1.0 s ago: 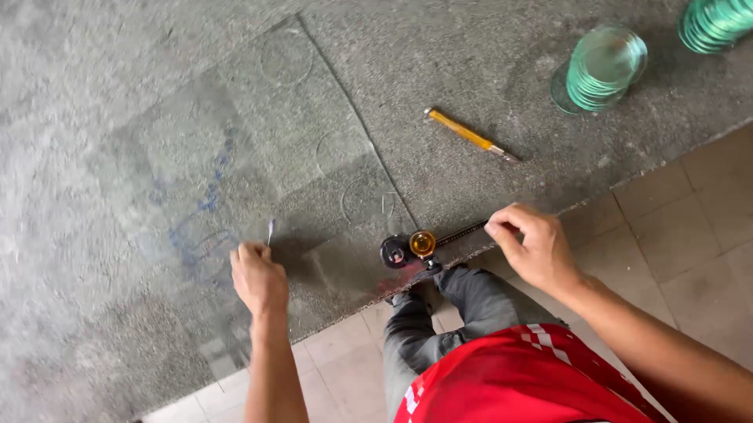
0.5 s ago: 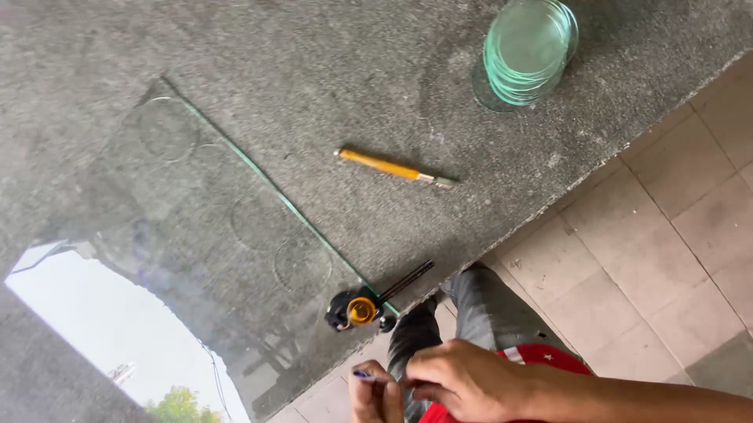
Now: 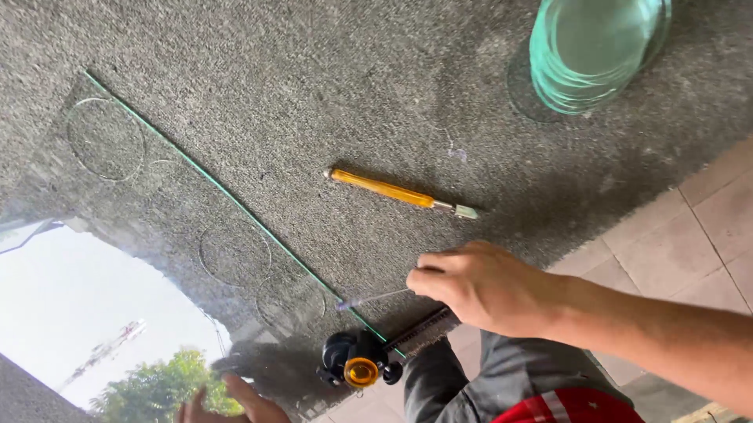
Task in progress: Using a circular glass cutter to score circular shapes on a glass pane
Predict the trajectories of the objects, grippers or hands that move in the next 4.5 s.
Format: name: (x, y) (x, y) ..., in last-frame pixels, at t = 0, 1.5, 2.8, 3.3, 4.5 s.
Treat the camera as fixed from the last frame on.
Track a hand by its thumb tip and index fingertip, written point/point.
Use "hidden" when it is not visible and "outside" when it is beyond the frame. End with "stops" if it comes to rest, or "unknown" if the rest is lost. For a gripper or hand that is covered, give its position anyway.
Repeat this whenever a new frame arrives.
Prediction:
black circular glass cutter with orange cup: (360, 361) (360, 361) (360, 361) (387, 345) (305, 414)
purple-tipped swab stick: (379, 297) (323, 387) (206, 379) (195, 377) (195, 377)
left hand: (222, 377)/(202, 388) (152, 418)/(102, 414) (182, 391)/(117, 389) (171, 405)/(113, 397) (202, 421)/(133, 387)
right hand: (434, 286)/(440, 297) (343, 396)/(343, 396) (229, 398)/(236, 389) (421, 349)/(421, 342) outside

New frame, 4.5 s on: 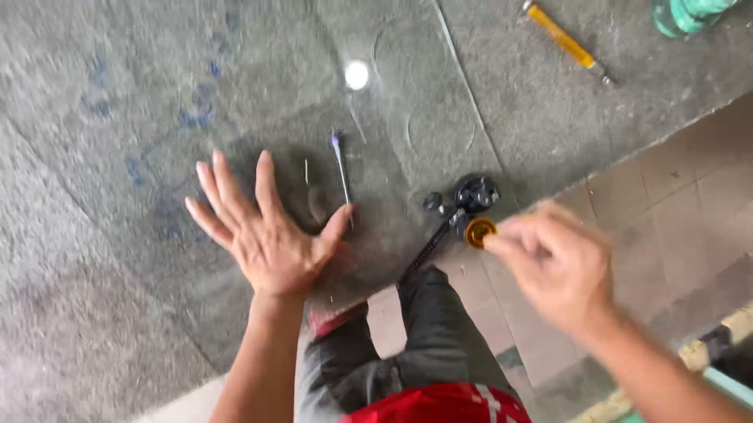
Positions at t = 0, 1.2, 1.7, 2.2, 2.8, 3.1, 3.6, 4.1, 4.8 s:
black circular glass cutter with orange cup: (466, 214) (493, 171) (503, 181) (514, 191) (514, 180) (514, 174) outside outside outside
yellow pen-style glass cutter: (568, 42) (568, 42) (568, 42) (568, 42) (568, 42) (568, 42) (580, 99) (539, 192) (558, 177)
left hand: (350, 206)/(262, 154) (320, 193)/(234, 157) (326, 196)/(231, 157) (445, 242)/(413, 173) (506, 203)/(479, 182) (520, 191)/(511, 177) outside outside (305, 174)/(230, 163)
right hand: (493, 238)/(507, 245) (489, 138)/(540, 91) (523, 174)/(577, 147) (557, 170)/(584, 139) (471, 211)/(478, 189) (579, 62)/(573, 74) (588, 112)/(591, 108) (546, 202)/(543, 195) (553, 194)/(563, 181)

